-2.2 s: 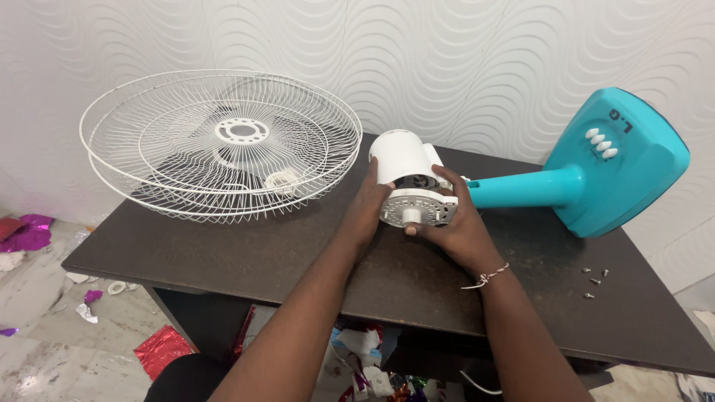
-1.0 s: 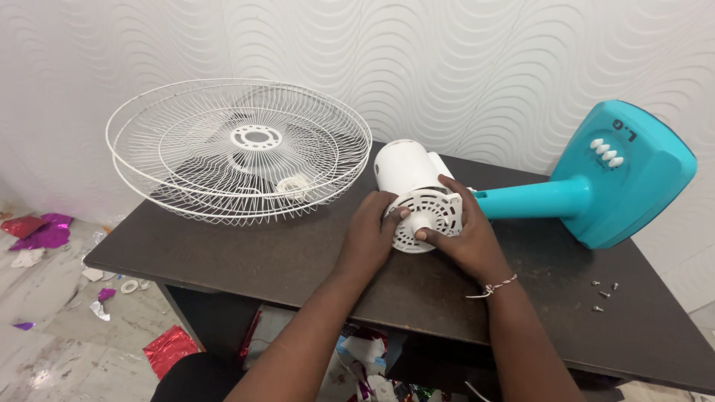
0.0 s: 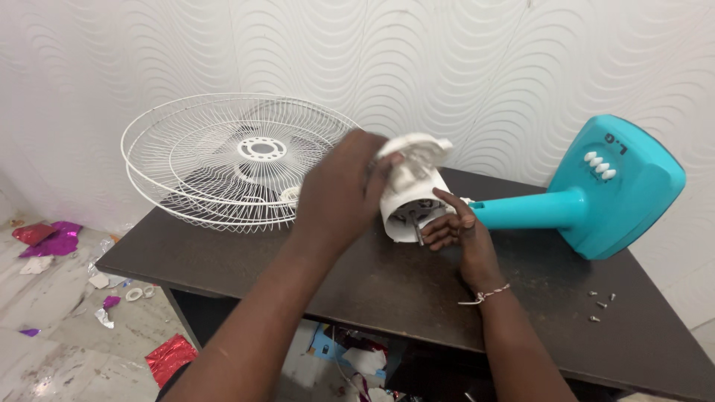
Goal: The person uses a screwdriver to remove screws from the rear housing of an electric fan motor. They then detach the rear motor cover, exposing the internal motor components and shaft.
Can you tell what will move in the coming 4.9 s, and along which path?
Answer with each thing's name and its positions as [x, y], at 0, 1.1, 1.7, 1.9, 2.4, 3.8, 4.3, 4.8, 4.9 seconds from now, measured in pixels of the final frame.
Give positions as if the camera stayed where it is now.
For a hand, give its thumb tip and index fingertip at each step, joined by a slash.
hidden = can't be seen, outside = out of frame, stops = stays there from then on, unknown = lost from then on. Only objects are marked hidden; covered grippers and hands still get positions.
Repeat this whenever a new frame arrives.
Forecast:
round white vented motor plate: [413, 156] [320, 184] stops
white cylindrical motor cover: [411, 201] [403, 180] [405, 191] [406, 192] [407, 193] [411, 189] stops
turquoise fan stand with motor: [550, 210] [550, 210] [550, 210] [550, 210] [551, 209] [560, 206] [565, 209] stops
left hand: [392, 158]/[384, 153] [419, 229]/[420, 184] [391, 216]/[384, 174] [391, 216]/[383, 173] [390, 214]/[380, 171] [382, 203]/[384, 167] [384, 203]/[385, 168] [390, 204]/[383, 169] [392, 203]/[385, 166]
right hand: [472, 216]/[435, 193] [452, 210]/[435, 197] [470, 206]/[473, 196] [468, 207]/[471, 198] [464, 226]/[472, 183] [463, 218]/[462, 200] [461, 218]/[462, 203] [466, 221]/[462, 202] [467, 221]/[462, 202]

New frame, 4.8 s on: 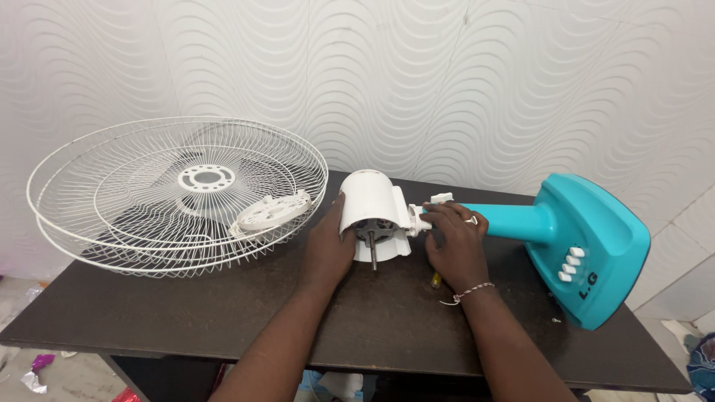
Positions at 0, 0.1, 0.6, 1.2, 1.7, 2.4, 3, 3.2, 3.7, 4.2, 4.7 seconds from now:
white cylindrical motor cover: [372, 208] [372, 208] [378, 212] [386, 214] [382, 213] [375, 210] [382, 209] [380, 200] [384, 191] [367, 174] [381, 156]
left hand: [351, 228]/[342, 191] [352, 226]/[343, 188] [343, 222]/[349, 204] [367, 217]/[349, 203] [360, 234]/[350, 194] [349, 228]/[346, 193] [375, 222]/[354, 192] [355, 204]/[348, 196] [381, 187]/[348, 190] [376, 159]/[347, 164] [366, 124]/[364, 150]
right hand: [429, 237]/[423, 219] [429, 238]/[423, 219] [437, 241]/[433, 205] [435, 211]/[434, 201] [402, 252]/[414, 208] [401, 251]/[409, 231] [402, 256]/[415, 235] [400, 253]/[411, 235] [400, 255]/[408, 236] [401, 254]/[410, 234] [396, 260]/[405, 240]

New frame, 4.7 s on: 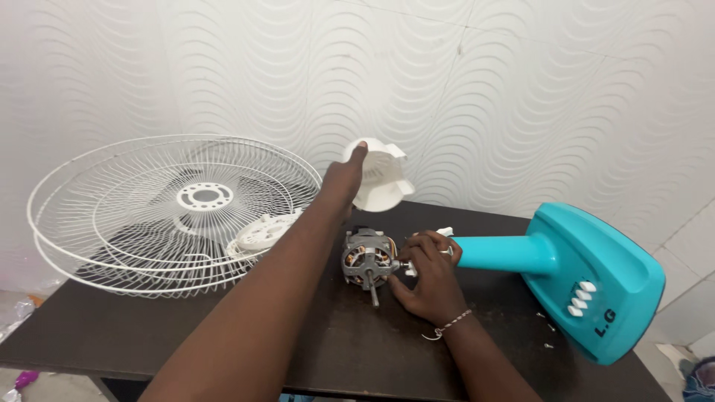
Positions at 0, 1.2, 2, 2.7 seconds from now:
white cylindrical motor cover: [378, 175] [381, 188] [409, 193] [346, 162]
turquoise fan stand with motor: [518, 255] [510, 271] stops
left hand: [363, 144]/[360, 169] [372, 166]/[353, 185] [402, 191]/[369, 180] [343, 153]/[305, 147]
right hand: [392, 279]/[400, 259] [390, 235]/[386, 219] [393, 225]/[392, 218] [339, 224]/[329, 202]

